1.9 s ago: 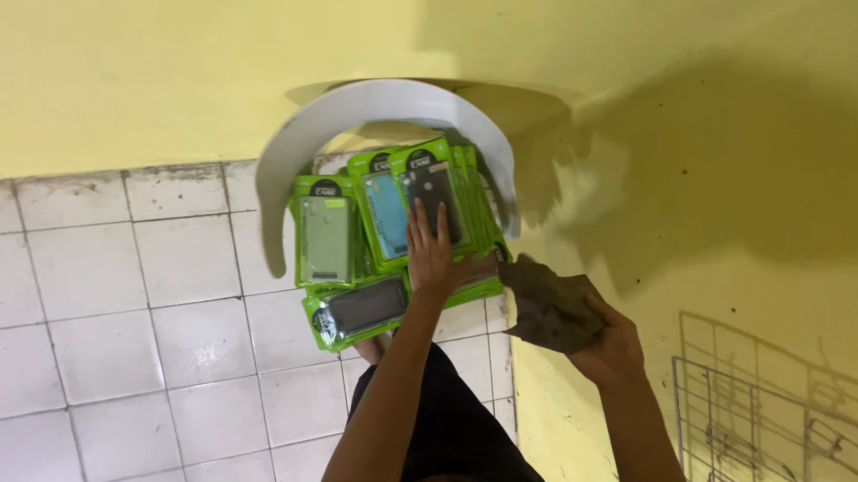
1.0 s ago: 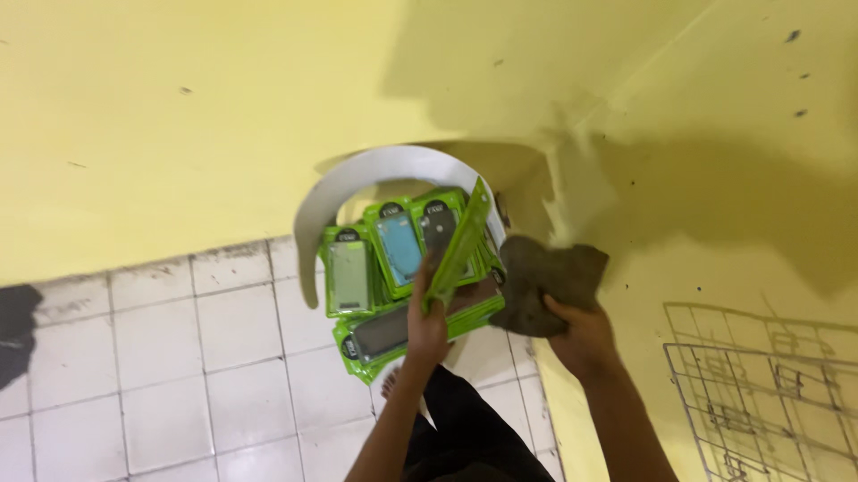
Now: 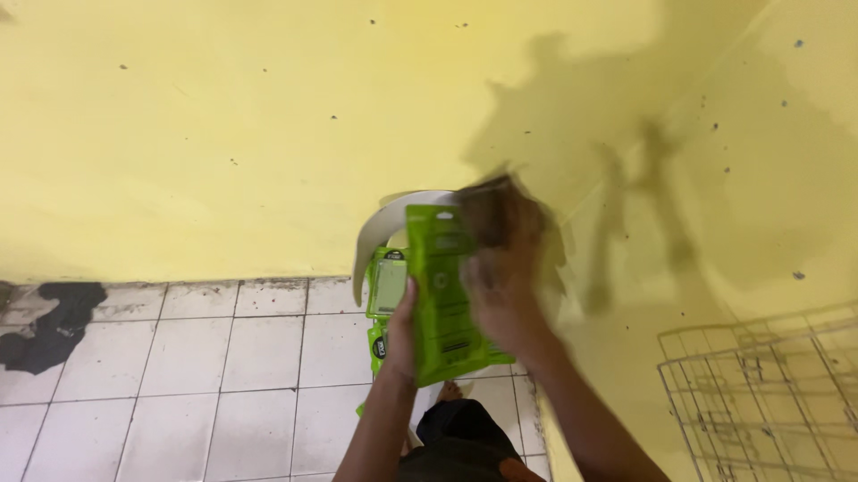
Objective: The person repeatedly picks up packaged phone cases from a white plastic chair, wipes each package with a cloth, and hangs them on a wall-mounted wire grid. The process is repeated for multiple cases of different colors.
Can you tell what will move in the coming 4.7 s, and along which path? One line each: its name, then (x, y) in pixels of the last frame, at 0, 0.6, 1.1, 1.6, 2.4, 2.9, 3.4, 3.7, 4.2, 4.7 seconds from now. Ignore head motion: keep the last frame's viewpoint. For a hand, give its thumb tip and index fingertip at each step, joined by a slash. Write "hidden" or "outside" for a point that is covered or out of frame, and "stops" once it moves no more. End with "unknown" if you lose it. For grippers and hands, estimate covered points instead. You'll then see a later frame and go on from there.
dark grey-brown cloth: (491, 210) (397, 329) (453, 356) (469, 248) (389, 306) (459, 268) (445, 249) (436, 247) (445, 266) (445, 266)
black phone case in green package: (453, 295) (400, 261) (414, 269) (403, 297) (362, 242) (396, 274) (409, 292) (382, 291) (269, 331) (71, 345)
left hand: (406, 278)/(440, 260) (357, 246)/(404, 224) (384, 259)/(387, 237) (392, 264)/(418, 240) (314, 219)/(362, 201) (362, 237)/(382, 246) (386, 263)/(390, 264) (358, 272)/(359, 264) (236, 320)/(238, 304) outside
right hand: (476, 271)/(469, 236) (417, 384)/(386, 320) (475, 311)/(464, 298) (438, 294)/(440, 245) (396, 356)/(372, 306) (460, 266)/(460, 263) (464, 262)/(465, 262) (457, 256)/(462, 253) (264, 273)/(268, 276) (64, 291)/(64, 286)

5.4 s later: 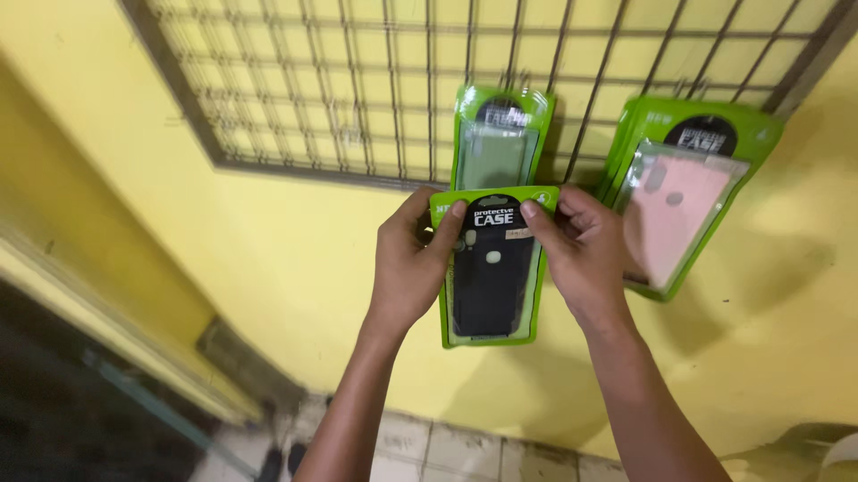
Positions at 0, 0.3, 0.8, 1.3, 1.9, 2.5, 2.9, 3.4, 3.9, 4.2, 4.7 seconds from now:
black phone case in green package: (492, 268) (478, 230) (474, 213) (465, 207) (440, 164) hidden hidden hidden hidden hidden hidden
blue phone case in green package: (764, 421) (764, 421) (764, 421) (764, 421) (764, 421) (764, 421) (764, 421) (764, 421) (764, 421) (764, 421) (843, 469)
left hand: (461, 209)/(460, 219) (450, 148)/(459, 148) (445, 136)/(436, 115) (452, 139)/(421, 123) (439, 310)/(438, 299) outside outside outside outside outside outside
right hand: (527, 210)/(524, 203) (522, 161)/(522, 155) (503, 137)/(511, 142) (496, 148)/(524, 148) (492, 388)/(506, 357) outside outside outside outside outside outside

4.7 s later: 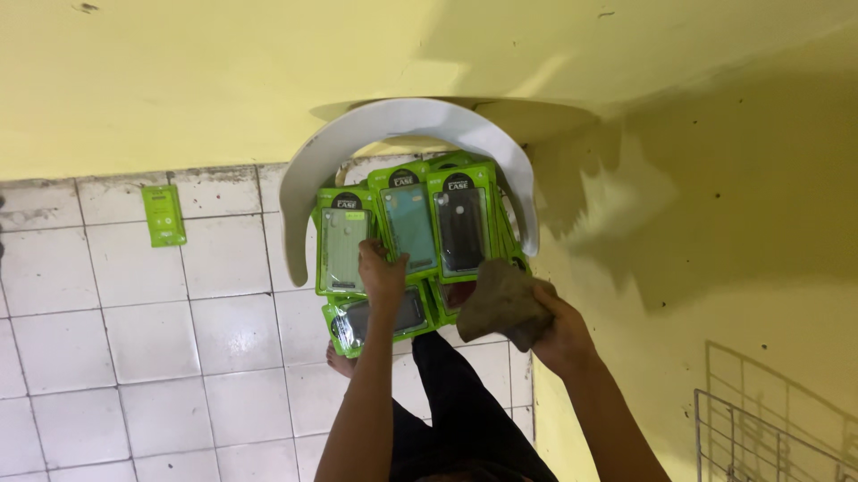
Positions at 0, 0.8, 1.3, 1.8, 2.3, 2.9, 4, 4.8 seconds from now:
dark grey-brown cloth: (503, 305) (370, 352) (311, 467) (440, 382) outside outside (416, 234) (428, 216)
blue phone case in green package: (409, 224) outside (187, 476) outside outside (258, 373) (359, 309) (357, 316)
left hand: (408, 254)/(378, 240) (327, 460)/(393, 389) outside/(219, 396) outside/(375, 421) outside/(336, 461) (191, 415)/(295, 338) (326, 304)/(332, 298) (332, 308)/(340, 300)
right hand: (541, 286)/(520, 277) outside/(318, 406) outside outside/(427, 418) outside outside (428, 250)/(428, 240) (437, 234)/(458, 215)

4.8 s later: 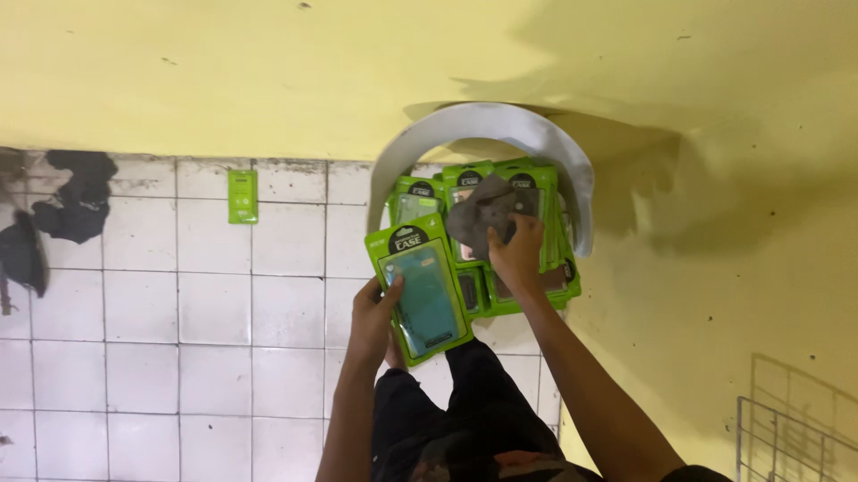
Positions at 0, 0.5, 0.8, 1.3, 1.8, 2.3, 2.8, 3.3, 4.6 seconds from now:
dark grey-brown cloth: (485, 214) (498, 260) stops
blue phone case in green package: (420, 291) (339, 330) (207, 358) outside outside hidden hidden hidden hidden
left hand: (399, 280)/(403, 276) (304, 326)/(319, 313) (141, 386)/(153, 364) outside unknown
right hand: (491, 232)/(512, 217) (346, 292)/(347, 285) (191, 318)/(200, 317) outside unknown

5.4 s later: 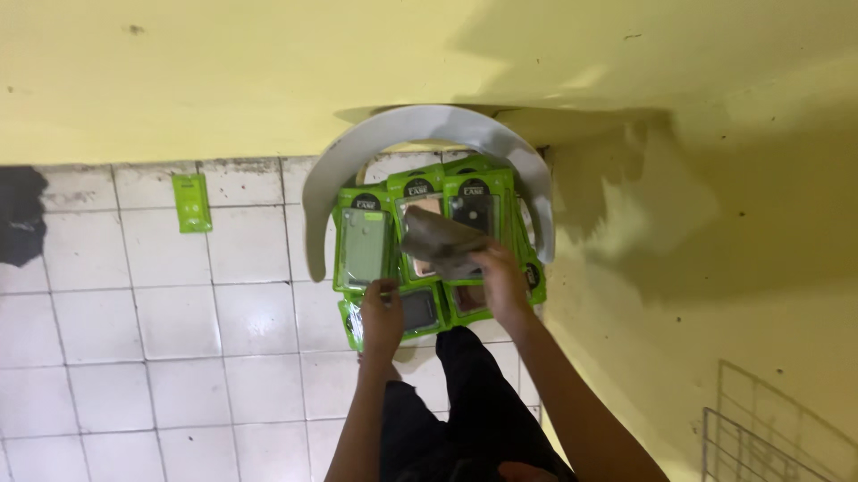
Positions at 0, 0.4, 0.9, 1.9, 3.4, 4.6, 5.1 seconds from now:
dark grey-brown cloth: (442, 244) (573, 279) (594, 316) outside outside (450, 275) (442, 261)
black phone case in green package: (475, 217) (466, 224) (455, 215) (336, 315) (345, 305) (396, 370) (381, 398)
left hand: (400, 290)/(396, 279) (506, 259)/(465, 223) (485, 256)/(451, 226) outside/(306, 436) (240, 387)/(327, 367) (340, 358)/(380, 336) (319, 391)/(360, 365)
right hand: (472, 254)/(467, 243) (604, 261)/(589, 246) (633, 295)/(609, 281) outside outside (446, 267)/(443, 269) (471, 265)/(478, 242)

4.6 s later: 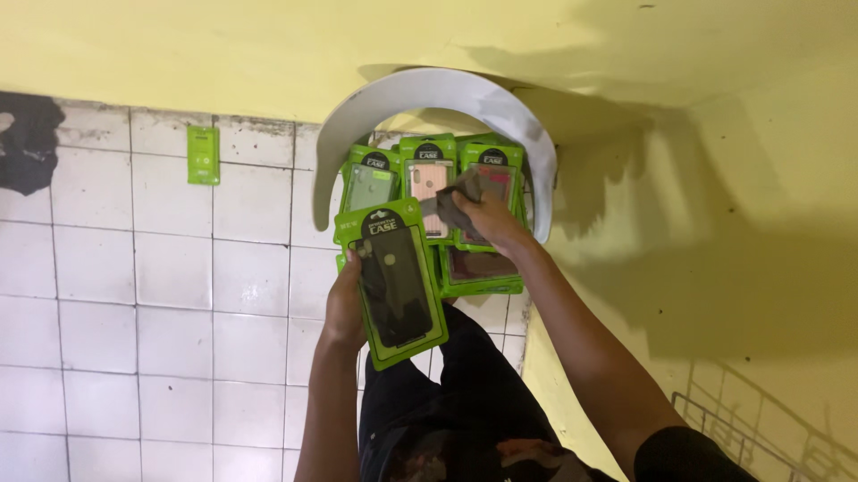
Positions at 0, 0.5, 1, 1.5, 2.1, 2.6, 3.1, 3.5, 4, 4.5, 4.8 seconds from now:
dark grey-brown cloth: (456, 205) (447, 201) (414, 256) stops
black phone case in green package: (394, 284) (374, 309) (261, 349) outside outside hidden hidden hidden hidden hidden hidden
left hand: (350, 252)/(387, 241) (326, 280)/(365, 266) (207, 333)/(238, 309) outside outside unknown
right hand: (453, 197)/(448, 203) (474, 208)/(483, 189) (277, 295)/(286, 279) outside outside unknown

